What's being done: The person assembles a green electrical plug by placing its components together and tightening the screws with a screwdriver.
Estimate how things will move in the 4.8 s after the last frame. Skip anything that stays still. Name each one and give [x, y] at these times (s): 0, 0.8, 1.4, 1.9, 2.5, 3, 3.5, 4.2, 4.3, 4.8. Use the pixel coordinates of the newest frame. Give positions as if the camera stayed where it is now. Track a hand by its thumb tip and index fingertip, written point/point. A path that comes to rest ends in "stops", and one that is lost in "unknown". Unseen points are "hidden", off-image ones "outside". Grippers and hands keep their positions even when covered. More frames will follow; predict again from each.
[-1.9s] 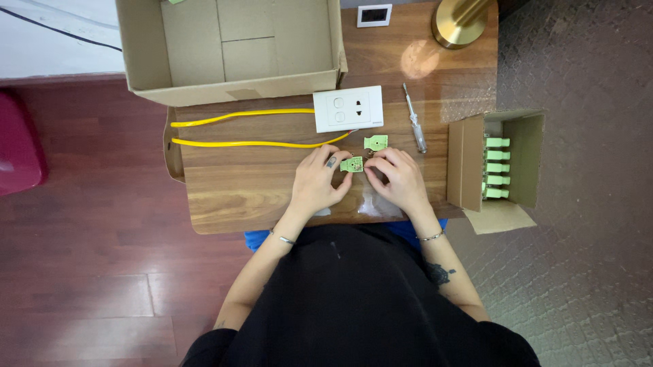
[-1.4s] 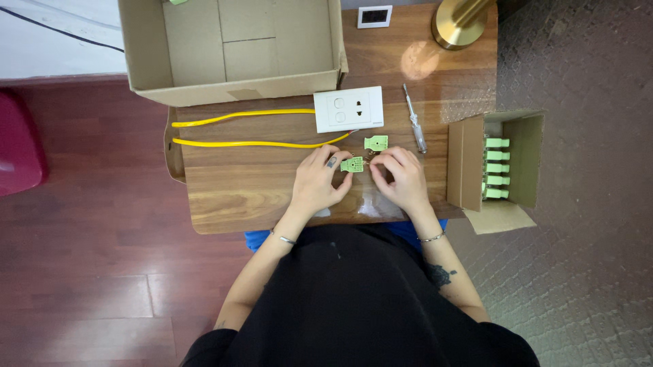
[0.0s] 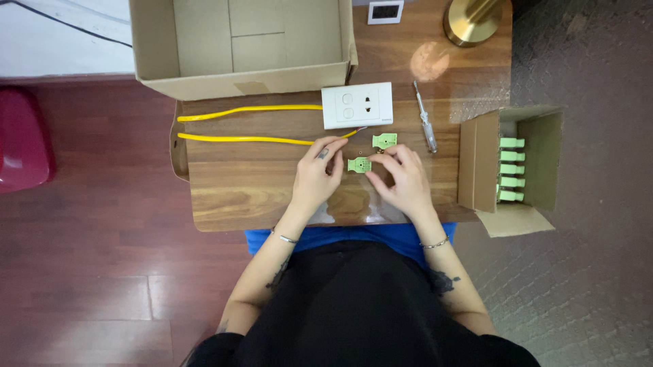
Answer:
yellow cable: [269, 140] [265, 147] [266, 153] stops
left hand: [339, 154]/[348, 142] [339, 150]/[343, 145] [347, 169]/[350, 165] [343, 168]/[347, 164] [344, 163]/[347, 164] stops
right hand: [369, 171]/[372, 159] [368, 169]/[370, 154] [368, 169]/[370, 154] [368, 169]/[370, 153] [369, 167]/[372, 153] [382, 161]/[384, 154] [387, 159]/[388, 158] [379, 165]/[375, 165] stops

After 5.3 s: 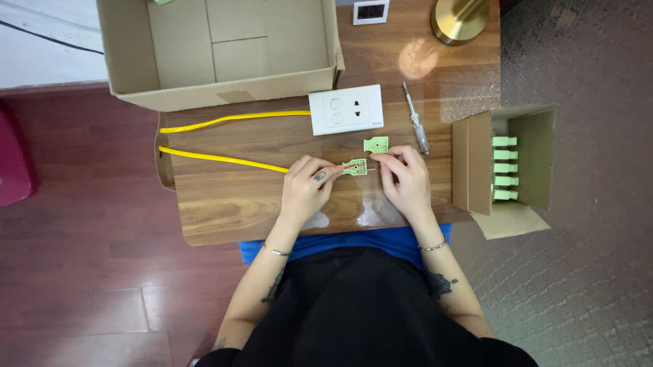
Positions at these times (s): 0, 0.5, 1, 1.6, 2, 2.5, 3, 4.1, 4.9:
right hand: [384, 161]/[373, 159] [387, 158]/[382, 156] [386, 157]/[385, 155] [376, 162]/[376, 162] [373, 162]/[373, 162] [364, 167]/[366, 165] [382, 154]/[375, 146] [388, 150]/[383, 138] [373, 163]/[375, 144]

